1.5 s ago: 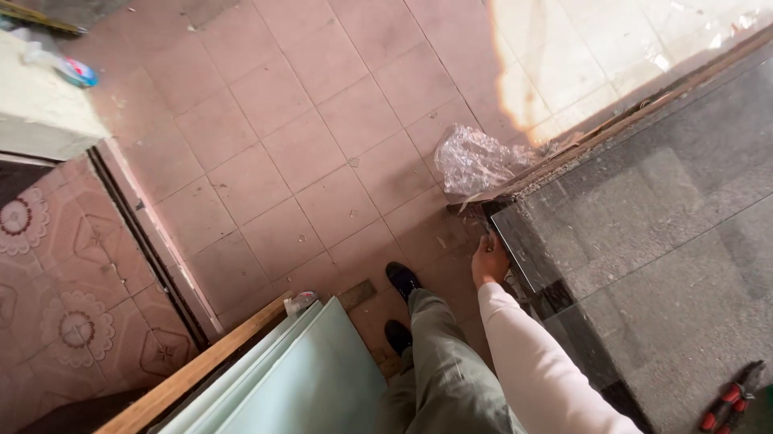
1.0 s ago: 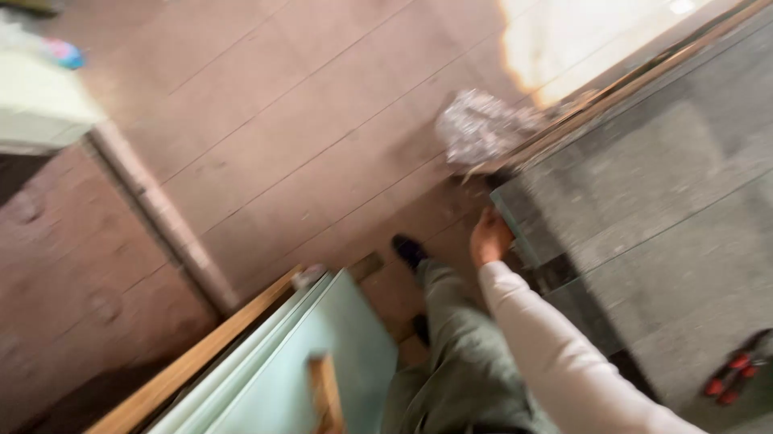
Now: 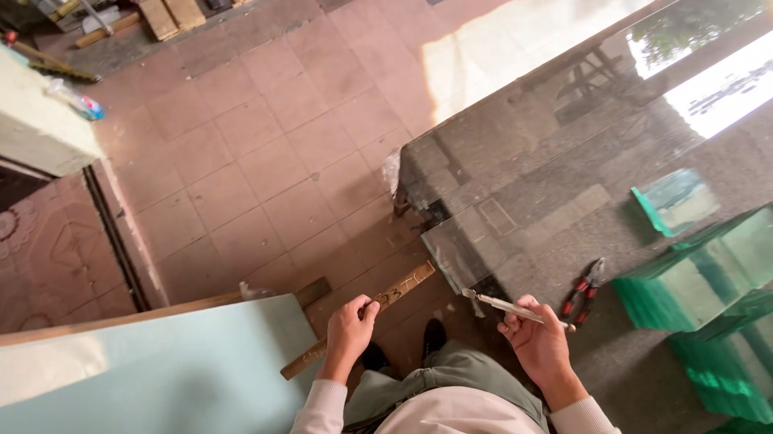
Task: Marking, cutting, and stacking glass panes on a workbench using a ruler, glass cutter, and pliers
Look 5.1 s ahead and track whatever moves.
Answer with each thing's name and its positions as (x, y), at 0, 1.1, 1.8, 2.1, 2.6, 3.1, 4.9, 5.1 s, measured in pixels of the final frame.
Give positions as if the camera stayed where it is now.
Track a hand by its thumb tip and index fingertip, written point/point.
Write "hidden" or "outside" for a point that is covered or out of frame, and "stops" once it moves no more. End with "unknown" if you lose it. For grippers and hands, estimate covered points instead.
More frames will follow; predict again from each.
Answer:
wooden ruler: (359, 319) (422, 238) (424, 235) (423, 235) (462, 288) (461, 244) hidden hidden
pen-style glass cutter: (517, 310) (571, 203) (517, 192) (512, 195) (564, 259) (606, 271) outside (765, 159)
red and black pliers: (583, 293) (583, 293) (583, 293) (583, 293) (583, 293) (583, 293) (765, 176) outside
long clear glass strip: (622, 163) (622, 163) (622, 163) (622, 163) (622, 163) (639, 147) (676, 129) (676, 129)
left hand: (375, 303)/(371, 312) (447, 217)/(439, 230) (452, 214)/(440, 228) (452, 213)/(439, 228) (492, 266)/(476, 280) (475, 241)/(466, 243) unknown
right hand: (532, 304)/(521, 309) (567, 200)/(552, 198) (500, 190)/(499, 190) (495, 191)/(498, 192) (539, 248)/(542, 251) (594, 271)/(581, 275) outside (764, 139)/(732, 143)

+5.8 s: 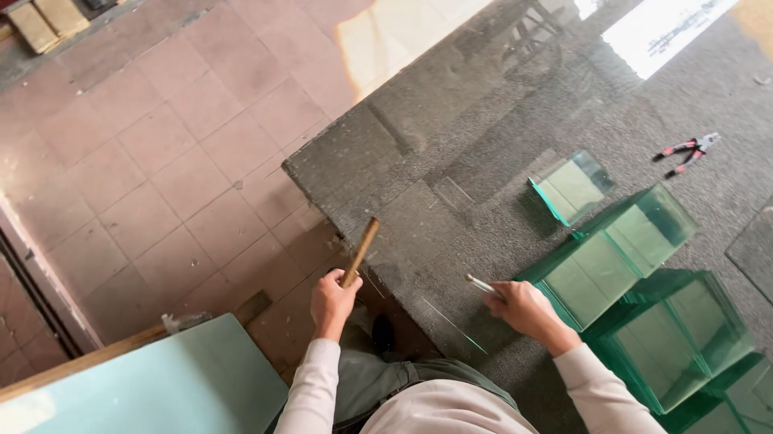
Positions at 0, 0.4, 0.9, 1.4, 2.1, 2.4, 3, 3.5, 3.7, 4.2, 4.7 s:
wooden ruler: (345, 281) (347, 271) (308, 291) (301, 280) (301, 278) (323, 305) (342, 276) (257, 329) (306, 308) (337, 274) (331, 265)
pen-style glass cutter: (488, 288) (491, 309) (457, 257) (390, 203) (378, 226) (412, 263) (461, 297) (420, 292) (375, 285) (499, 316) (475, 254)
long clear glass strip: (562, 127) (542, 125) (508, 143) (508, 143) (508, 143) (508, 143) (528, 138) (529, 128) (529, 128) (534, 128) (528, 149)
small clear glass pane: (465, 316) (479, 325) stops
small clear glass pane: hidden hidden hidden hidden hidden hidden hidden (284, 298) (349, 320) (481, 325) (480, 319)
left hand: (362, 279)/(354, 284) (358, 269)/(357, 271) (327, 263)/(321, 276) (326, 253)/(320, 267) (329, 249)/(321, 265) (355, 275)/(343, 292) (358, 272)/(353, 276) (274, 306)/(274, 310) (329, 303)/(328, 306) (353, 271)/(341, 271) (349, 261)/(344, 265)
right hand: (497, 305)/(494, 311) (499, 319)/(503, 325) (445, 248)/(437, 257) (375, 205)/(376, 204) (364, 227)/(366, 225) (395, 256)/(396, 262) (453, 298)/(443, 303) (411, 299)/(402, 301) (365, 310)/(363, 302) (509, 332)/(506, 326) (463, 251)/(462, 239)

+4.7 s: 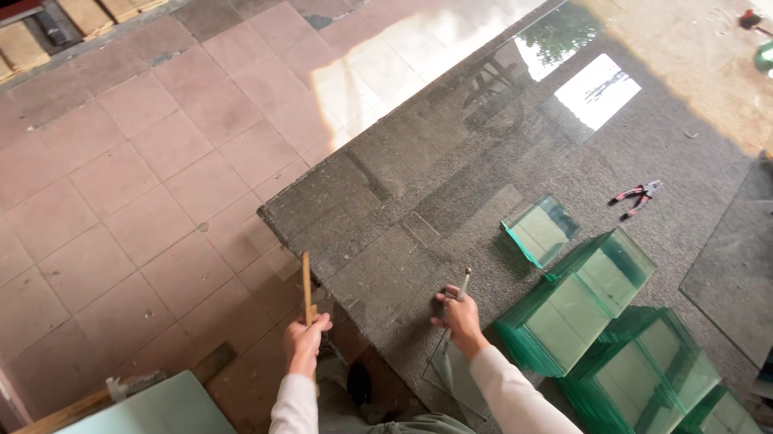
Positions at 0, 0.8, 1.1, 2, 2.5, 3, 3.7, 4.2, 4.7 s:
wooden ruler: (309, 319) (289, 342) (268, 334) (265, 318) (319, 385) (314, 323) (345, 380) (282, 329) (282, 317)
pen-style glass cutter: (458, 304) (439, 255) (374, 237) (349, 264) (407, 330) (459, 367) (436, 342) (470, 324) (358, 249)
long clear glass strip: (501, 199) (492, 177) (473, 189) (473, 189) (473, 189) (489, 189) stops
small clear glass pane: hidden hidden hidden hidden hidden hidden (426, 376) (458, 369) (438, 361)
left hand: (329, 314)/(324, 318) (312, 312)/(298, 328) (294, 302)/(286, 316) (297, 287)/(287, 305) (350, 355)/(337, 372) (327, 326)/(328, 324) (373, 378)/(365, 373) (309, 299)/(302, 316) (312, 285)/(302, 301)
right hand: (446, 301)/(444, 288) (425, 246)/(414, 251) (360, 226)/(356, 236) (333, 264)/(338, 265) (391, 326)/(396, 330) (451, 366)/(437, 371) (431, 364)/(435, 361) (461, 329)/(463, 336) (344, 251)/(346, 249)

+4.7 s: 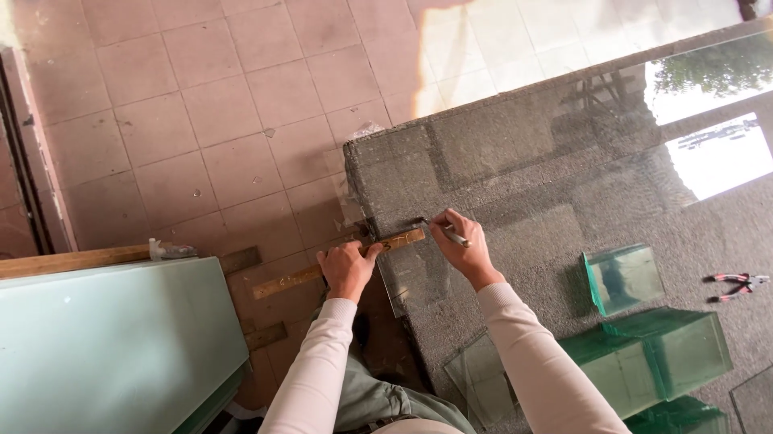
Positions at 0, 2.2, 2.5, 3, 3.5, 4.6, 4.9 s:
wooden ruler: (339, 263) hidden (340, 323) (344, 266) (348, 257) (374, 333) (368, 336)
pen-style glass cutter: (446, 231) hidden (529, 377) (526, 315) (467, 233) (489, 336) (493, 335)
right hand: (431, 227)/(433, 226) (534, 321)/(532, 309) (522, 390)/(526, 394) (511, 298)/(496, 310) (451, 226)/(453, 229) (476, 321)/(480, 329) (483, 327)/(485, 336)

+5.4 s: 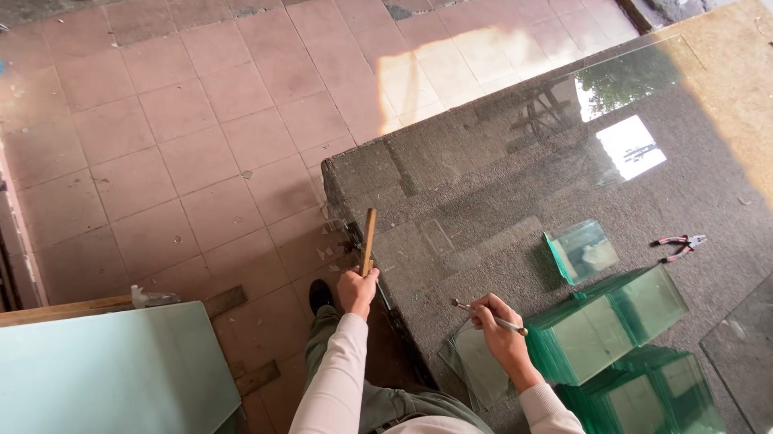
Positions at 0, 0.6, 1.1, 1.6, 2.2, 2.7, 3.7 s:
wooden ruler: (365, 272) (343, 284) (365, 310) (370, 270) (330, 277) (318, 259) (328, 272)
pen-style glass cutter: (490, 317) (482, 314) (446, 306) (510, 346) (499, 286) (416, 210) (424, 245)
long clear glass strip: (525, 211) (506, 217) (532, 198) (523, 205) (504, 205) stops
small clear glass pane: hidden hidden (405, 307) (482, 356) stops
left hand: (376, 271)/(370, 274) (354, 277)/(353, 279) (388, 303)/(385, 305) (385, 268)/(374, 272) (347, 259)/(335, 276) (353, 238)/(339, 250) (366, 251)/(348, 268)
right hand: (480, 309)/(472, 313) (470, 302)/(462, 309) (430, 317)/(427, 319) (513, 355)/(513, 357) (477, 272)/(471, 283) (404, 208)/(405, 209) (410, 233)/(413, 245)

